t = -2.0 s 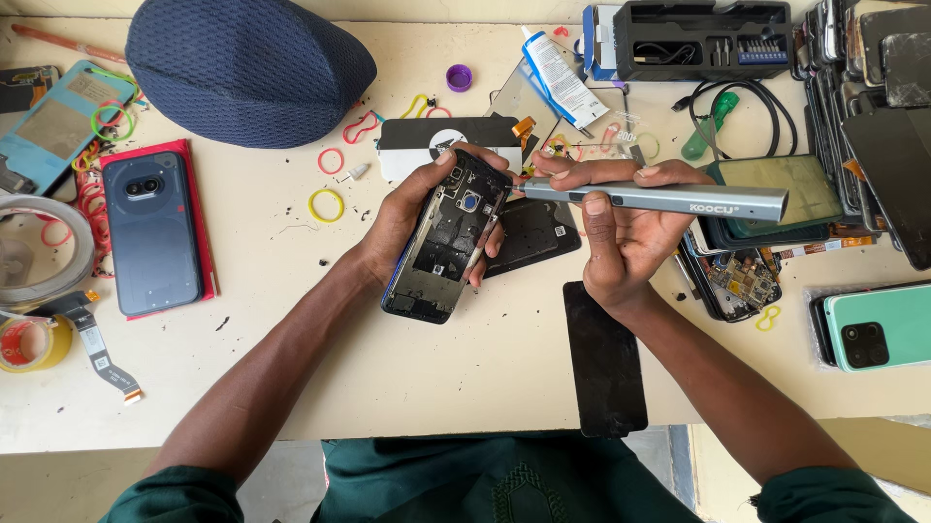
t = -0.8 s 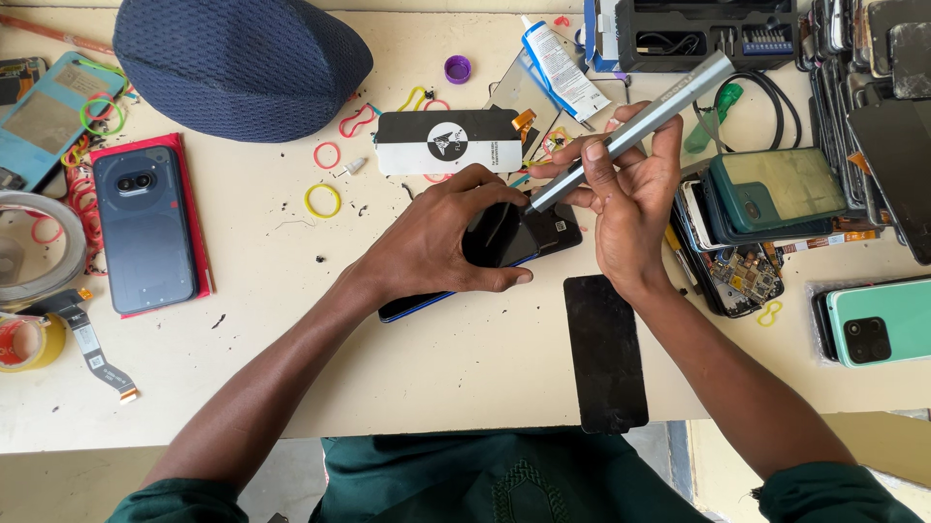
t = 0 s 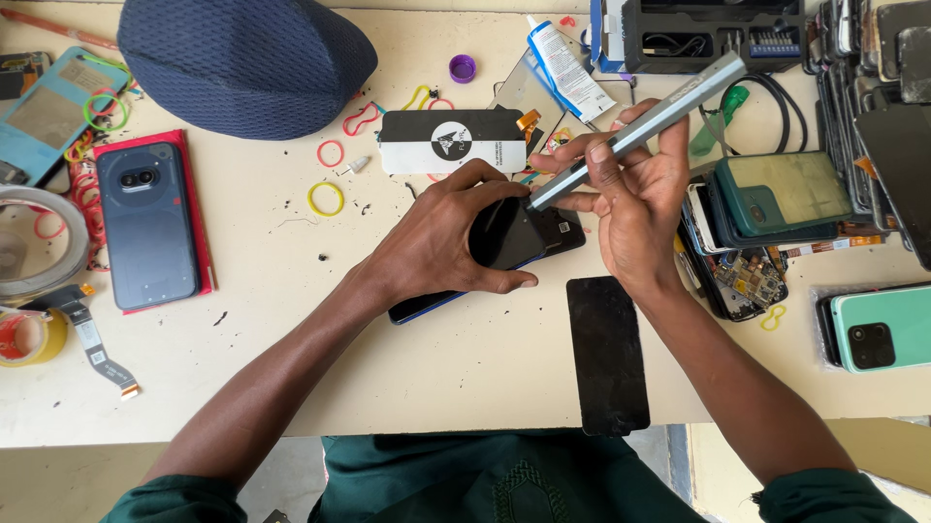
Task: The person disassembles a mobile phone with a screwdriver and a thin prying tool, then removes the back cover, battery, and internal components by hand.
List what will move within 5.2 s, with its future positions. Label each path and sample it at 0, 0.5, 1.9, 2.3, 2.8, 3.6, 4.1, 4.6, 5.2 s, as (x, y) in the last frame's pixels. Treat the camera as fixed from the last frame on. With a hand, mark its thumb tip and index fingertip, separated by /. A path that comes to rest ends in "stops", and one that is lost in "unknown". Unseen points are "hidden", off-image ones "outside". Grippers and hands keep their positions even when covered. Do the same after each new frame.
blue-edged phone with cracked screen: (463, 263) (429, 211) (452, 228) stops
silver electric screwdriver: (637, 132) (676, 127) (640, 191) (641, 194) (639, 194) (632, 212) (628, 215) (629, 207) (629, 207)
left hand: (520, 290)/(519, 192) (448, 132)/(497, 130) (455, 135)/(523, 158) (455, 136)/(524, 159) (456, 138)/(524, 160) stops
right hand: (597, 143)/(620, 114) (643, 130)/(677, 93) (589, 196)/(624, 172) (587, 204)/(624, 178) (586, 203)/(625, 181) (573, 215)/(612, 195) stops

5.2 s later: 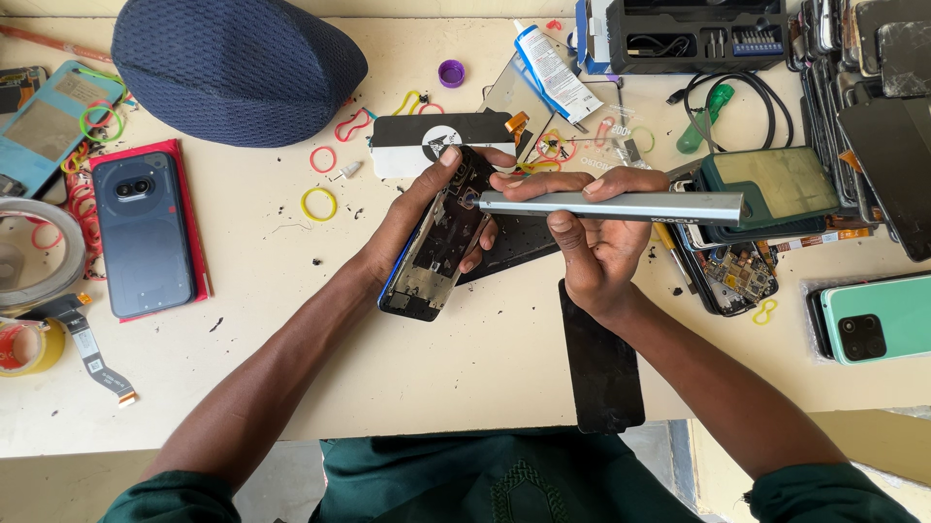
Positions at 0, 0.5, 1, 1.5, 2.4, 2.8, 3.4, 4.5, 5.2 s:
blue-edged phone with cracked screen: (438, 234) (436, 233) (436, 234) (437, 233) (464, 250) (465, 250) (442, 220) (457, 244) (458, 246)
silver electric screwdriver: (611, 205) (606, 208) (608, 206) (608, 205) (632, 133) (634, 131) (676, 140) (675, 149) (684, 121)
left hand: (447, 145)/(509, 165) (447, 145)/(509, 169) (447, 145)/(506, 168) (446, 144)/(508, 163) (515, 241)/(510, 170) (510, 235)/(506, 169) (426, 147)/(487, 133) (442, 167)/(505, 150) (445, 170)/(523, 165)
right hand: (560, 214)/(597, 194) (556, 215)/(597, 194) (558, 213)/(596, 195) (561, 210)/(603, 194) (593, 141)/(622, 116) (596, 139)/(622, 110) (633, 144)/(669, 108) (644, 153)/(673, 129) (647, 131)/(662, 97)

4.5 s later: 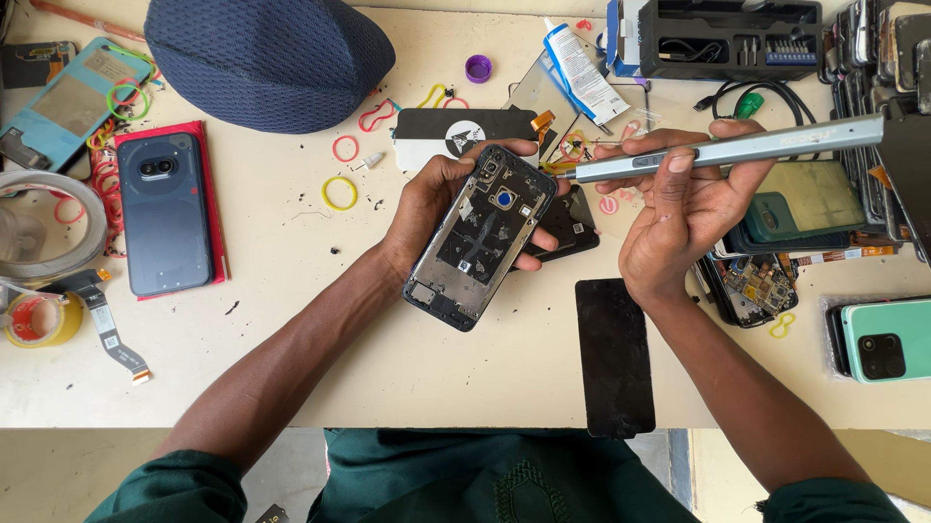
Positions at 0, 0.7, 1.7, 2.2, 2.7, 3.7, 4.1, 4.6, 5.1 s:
blue-edged phone with cracked screen: (482, 238) (483, 240) (455, 181) (440, 195) (441, 194) (463, 221) (470, 220) (444, 209) (460, 209)
silver electric screwdriver: (724, 151) (732, 124) (591, 154) (598, 166) (587, 155) stops
left hand: (473, 159)/(535, 147) (475, 163)/(552, 162) (436, 132)/(486, 115) (420, 142)/(457, 140) (423, 140)/(442, 151) (462, 165)/(483, 160) (464, 167)/(489, 164) (440, 154)/(461, 143) (460, 152)/(473, 156)
right hand: (680, 155)/(710, 133) (684, 134)/(701, 100) (575, 162)/(595, 131) (587, 165)/(614, 198) (485, 296)/(538, 284) (507, 241)/(548, 254) (513, 239)/(554, 256) (494, 226)/(535, 238) (514, 226)/(558, 239)

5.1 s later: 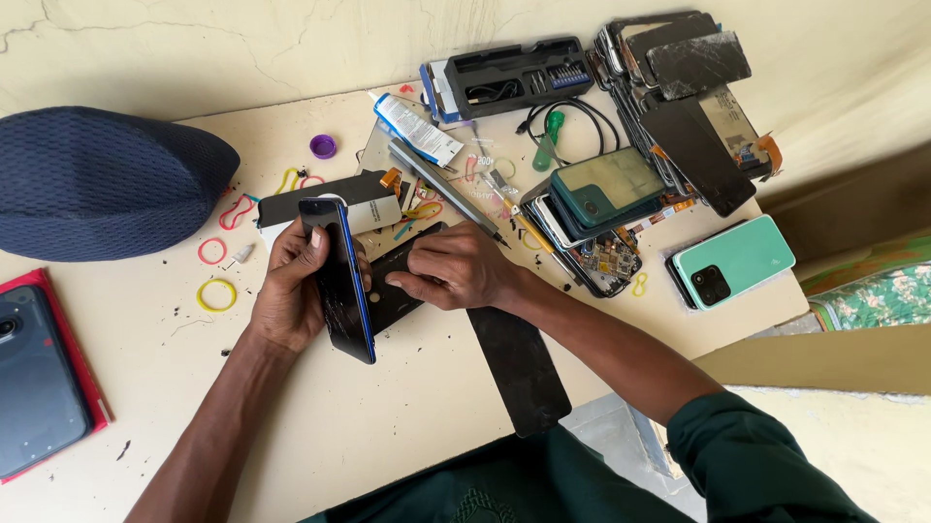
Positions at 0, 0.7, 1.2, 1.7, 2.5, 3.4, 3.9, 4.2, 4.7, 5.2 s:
blue-edged phone with cracked screen: (339, 279) (339, 272) (337, 267) (313, 250) (265, 245) (288, 252) (311, 221) (310, 225) (301, 222) (287, 216)
thin shiny prying card with round logo: (329, 208) (329, 208) (329, 208) (329, 208) (322, 208) (322, 109) (368, 160) (419, 154) (421, 155) (435, 146)
left hand: (321, 231)/(337, 229) (327, 230)/(339, 223) (332, 251)/(334, 203) (305, 233)/(302, 195) (212, 212)/(247, 206) (244, 210)/(273, 216) (301, 220)/(294, 195) (316, 224)/(320, 199) (302, 219)/(325, 208) (284, 212)/(322, 207)
right hand: (393, 279)/(435, 278) (426, 203)/(452, 219) (476, 189)/(481, 174) (462, 185)/(459, 160) (382, 212)/(378, 183) (380, 119)/(390, 102) (413, 178)/(409, 180) (387, 211)/(390, 192) (387, 222)/(393, 210) (397, 214)/(404, 202)

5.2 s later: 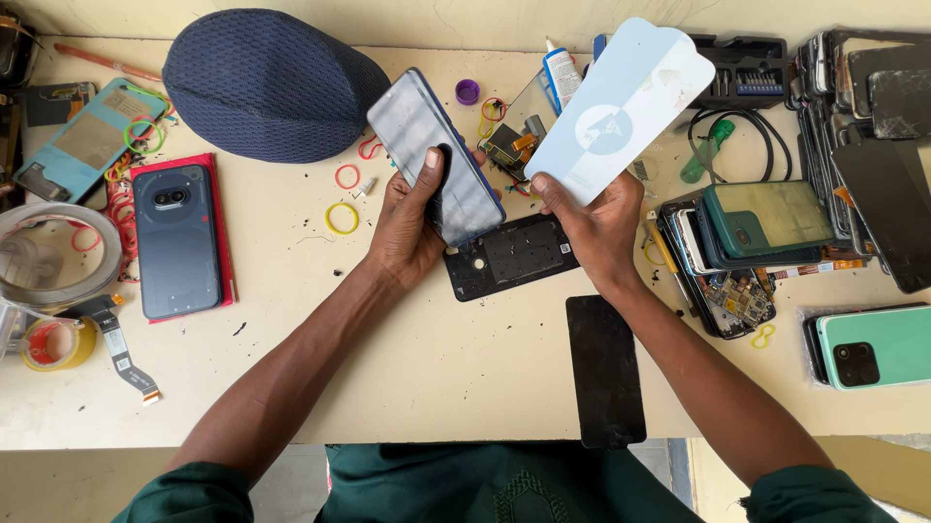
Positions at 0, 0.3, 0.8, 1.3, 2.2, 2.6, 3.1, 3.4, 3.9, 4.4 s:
blue-edged phone with cracked screen: (435, 157) (438, 151) (438, 162) (438, 162) (440, 169) (437, 164) (452, 180) (462, 195) (471, 207) (472, 210)
thin shiny prying card with round logo: (611, 121) (610, 121) (599, 138) (596, 141) (573, 205) (583, 168) (524, 164) (557, 133) (545, 143) (593, 114)
left hand: (436, 152)/(467, 157) (467, 181)/(463, 148) (473, 194)/(465, 161) (474, 194)/(462, 165) (481, 205)/(475, 176) (466, 175)/(466, 155) (477, 187)/(470, 158) (488, 200)/(481, 170) (480, 182)/(479, 168) (482, 191)/(471, 149)
right hand: (539, 182)/(547, 172) (539, 190)/(542, 174) (533, 208)/(539, 190) (532, 209)/(539, 194) (523, 210)/(541, 191) (525, 203)/(534, 191) (519, 209)/(526, 194) (522, 213)/(529, 208) (517, 215)/(525, 204) (544, 193)/(546, 192)

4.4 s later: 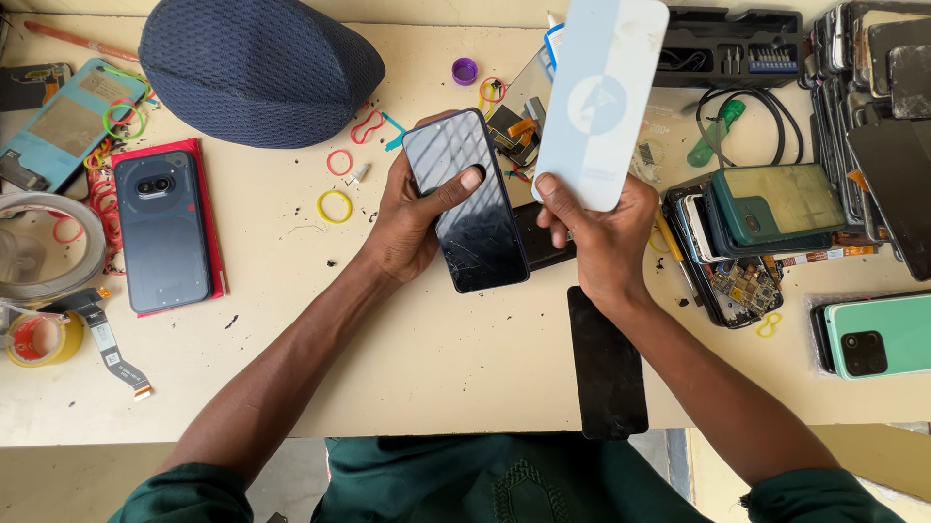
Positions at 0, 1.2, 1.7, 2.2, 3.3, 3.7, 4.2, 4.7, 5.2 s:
blue-edged phone with cracked screen: (467, 200) (477, 220) (476, 224) (479, 229) (484, 246) (465, 258) (472, 256) (459, 248) (456, 246)
thin shiny prying card with round logo: (598, 102) (600, 117) (593, 141) (586, 115) (592, 96) (552, 122) (590, 82) (546, 102) (526, 130)
left hand: (478, 181)/(466, 134) (507, 212)/(501, 160) (512, 212)/(499, 181) (512, 206)/(487, 185) (517, 214)/(487, 204) (514, 239)/(492, 222) (517, 249)/(492, 219) (503, 244)/(488, 212) (501, 237)/(474, 211)
right hand: (544, 183)/(545, 181) (526, 201)/(536, 188) (518, 205)/(529, 192) (525, 195)/(533, 187) (547, 183)/(547, 175) (539, 196)/(541, 187) (544, 185)/(548, 171) (539, 202)/(544, 188) (532, 196)/(535, 181)

